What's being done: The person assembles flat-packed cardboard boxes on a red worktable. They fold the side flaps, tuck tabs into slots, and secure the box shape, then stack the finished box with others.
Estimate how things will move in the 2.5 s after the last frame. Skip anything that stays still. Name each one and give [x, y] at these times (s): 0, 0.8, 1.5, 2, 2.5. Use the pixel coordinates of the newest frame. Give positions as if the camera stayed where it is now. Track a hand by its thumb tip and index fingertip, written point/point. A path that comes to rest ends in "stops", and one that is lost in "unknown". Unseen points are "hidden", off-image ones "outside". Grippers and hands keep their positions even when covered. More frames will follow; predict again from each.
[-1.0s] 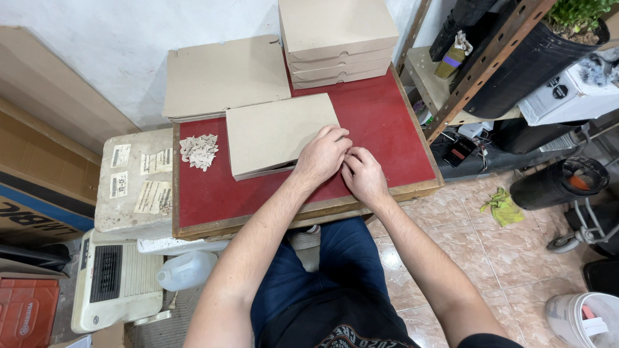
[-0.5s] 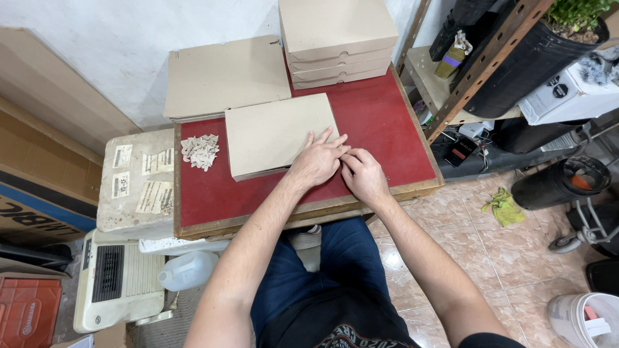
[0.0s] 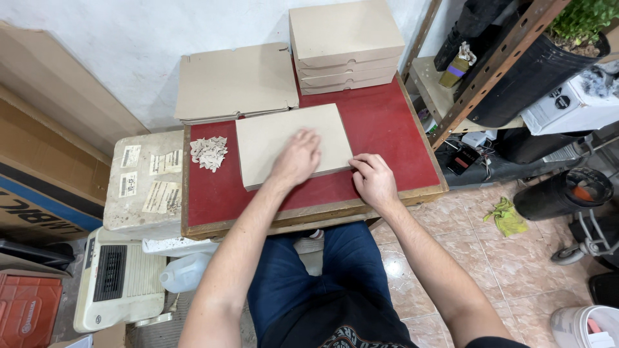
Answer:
brown cardboard box: [293, 145] [312, 150] [314, 150] [320, 121] [332, 105]
left hand: [318, 153]/[320, 139] [301, 148]/[283, 132] [283, 150]/[263, 137] [279, 120]/[245, 102] [274, 116]/[265, 116]
right hand: [361, 169]/[351, 163] [317, 151]/[325, 126] [349, 138]/[356, 122] [376, 104]/[394, 82] [396, 96]/[400, 89]

